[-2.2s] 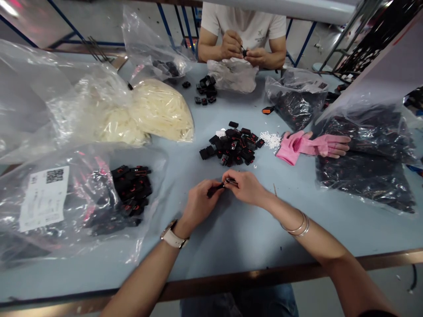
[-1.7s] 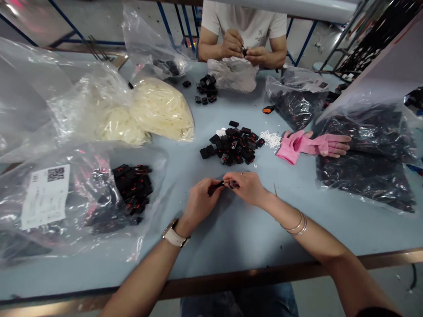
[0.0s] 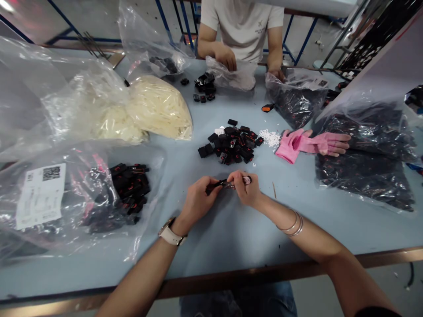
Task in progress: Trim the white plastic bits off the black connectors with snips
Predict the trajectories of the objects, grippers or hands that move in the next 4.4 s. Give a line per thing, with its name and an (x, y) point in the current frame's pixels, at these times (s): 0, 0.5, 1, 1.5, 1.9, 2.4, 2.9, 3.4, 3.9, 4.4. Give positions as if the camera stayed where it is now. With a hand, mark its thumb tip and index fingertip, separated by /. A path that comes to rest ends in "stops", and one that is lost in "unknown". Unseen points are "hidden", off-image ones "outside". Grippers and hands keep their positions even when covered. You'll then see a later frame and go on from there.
small metal snips: (237, 181) (235, 181) (238, 183) (237, 183) (239, 183) (240, 183) (244, 176) (253, 172) (234, 176) (259, 156)
black connector: (214, 186) (214, 186) (215, 186) (215, 186) (215, 186) (216, 185) (198, 169) hidden hidden hidden
left hand: (219, 186)/(218, 186) (218, 186)/(218, 186) (218, 186)/(218, 187) (218, 186)/(218, 186) (218, 186)/(218, 186) (218, 186)/(218, 186) (196, 170)/(197, 178) (217, 182)/(215, 181) (218, 186)/(220, 180) (220, 189)/(223, 184)
right hand: (235, 173)/(227, 183) (231, 174)/(226, 184) (234, 175)/(229, 184) (233, 175)/(228, 184) (235, 174)/(229, 184) (237, 173)/(230, 183) (247, 164)/(237, 177) (249, 161)/(242, 172) (231, 174)/(229, 171) (256, 158)/(256, 162)

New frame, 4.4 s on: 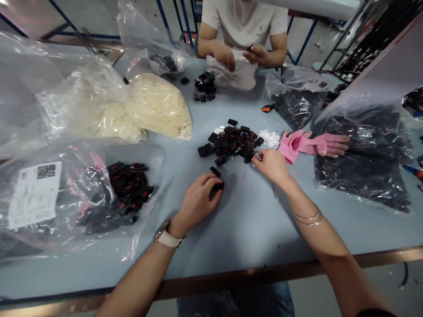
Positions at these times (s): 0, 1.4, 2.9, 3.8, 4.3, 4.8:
small metal snips: (258, 157) (243, 171) (239, 167) (234, 171) (232, 181) (231, 180)
right hand: (255, 159)/(256, 162) (233, 174)/(228, 176) (235, 168)/(230, 163) (230, 168)/(229, 169) (222, 183)/(220, 185) (221, 187)/(219, 183)

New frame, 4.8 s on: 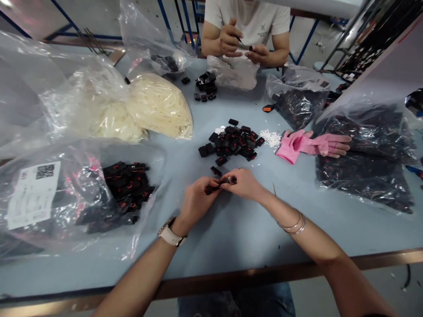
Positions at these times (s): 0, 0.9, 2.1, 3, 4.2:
small metal snips: (231, 180) (237, 180) (237, 185) (236, 186) (239, 176)
left hand: (220, 188)/(217, 189) (221, 186)/(216, 184) (221, 186)/(217, 184) (220, 185)/(216, 184) (130, 171)/(157, 170)
right hand: (221, 187)/(220, 183) (242, 169)/(232, 183) (236, 175)/(230, 184) (233, 177)/(227, 186) (248, 160)/(237, 175)

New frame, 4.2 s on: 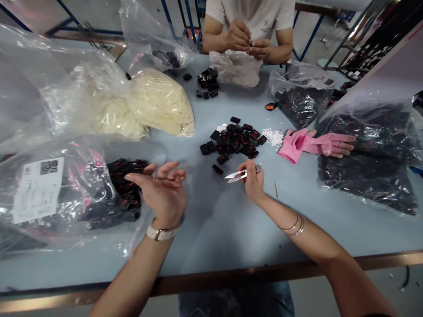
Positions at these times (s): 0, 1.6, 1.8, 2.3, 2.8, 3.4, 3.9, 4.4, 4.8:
small metal snips: (241, 174) (263, 161) (261, 161) (256, 161) (237, 171) (231, 174) (230, 176) (229, 182) (228, 185)
black connector: (217, 169) (219, 185) (219, 184) (215, 181) (215, 179) (212, 182) stops
left hand: (132, 168)/(159, 167) (217, 179)/(220, 184) (217, 179)/(219, 184) (218, 179)/(220, 181) (216, 181)/(222, 176) stops
right hand: (250, 159)/(239, 173) (260, 164)/(257, 165) (256, 163)/(254, 164) (256, 165)/(256, 169) (223, 172)/(223, 175) (220, 175)/(218, 179) (221, 177)/(218, 179) (225, 180)/(217, 180) (225, 182)/(217, 182)

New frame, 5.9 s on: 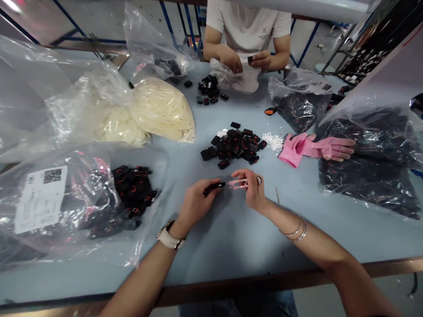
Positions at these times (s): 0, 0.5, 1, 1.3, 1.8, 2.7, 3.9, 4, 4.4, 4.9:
small metal snips: (243, 182) (239, 186) (237, 187) (235, 187) (238, 187) (245, 184) (240, 188) (240, 189) (258, 174) (274, 150)
pink rubber glove: (295, 150) (295, 150) (295, 150) (295, 150) (295, 150) (295, 150) (295, 150) (295, 150) (295, 150) (313, 144)
left hand: (218, 187)/(221, 181) (217, 187)/(221, 182) (218, 187)/(221, 182) (218, 187)/(221, 182) (217, 187)/(221, 182) (219, 187)/(222, 183) (142, 171)/(126, 178) (141, 171)/(129, 181) (147, 170)/(125, 179) (170, 171)/(143, 165)
right hand: (249, 171)/(232, 178) (238, 176)/(230, 186) (236, 176)/(229, 186) (233, 177)/(228, 187) (239, 177)/(231, 186) (245, 174)/(235, 184) (238, 178)/(233, 189) (238, 178)/(234, 191) (256, 159)/(252, 173) (303, 151)/(307, 141)

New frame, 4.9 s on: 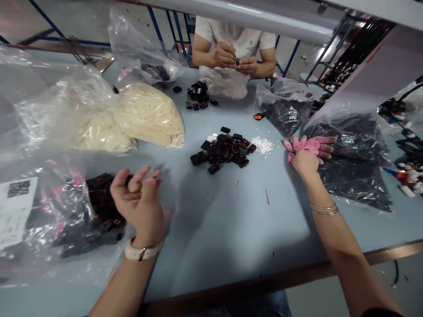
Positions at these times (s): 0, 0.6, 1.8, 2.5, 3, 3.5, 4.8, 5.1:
small metal snips: (263, 154) (273, 138) (252, 163) (231, 188) (262, 170) (260, 173) (233, 194) (232, 196)
pink rubber glove: (299, 147) (291, 153) (285, 161) stops
left hand: (157, 178)/(128, 173) (186, 181)/(186, 180) (204, 190)/(205, 189) (212, 199)/(215, 195) (215, 199)/(218, 197) (215, 199)/(217, 196) (219, 200)/(219, 199) (218, 200)/(218, 199)
right hand: (290, 154)/(294, 144) (276, 142)/(270, 139) (248, 168)/(243, 162) (222, 189)/(223, 191) (261, 171)/(253, 173) (261, 174)/(257, 178) (223, 196)/(219, 197) (224, 197)/(219, 199)

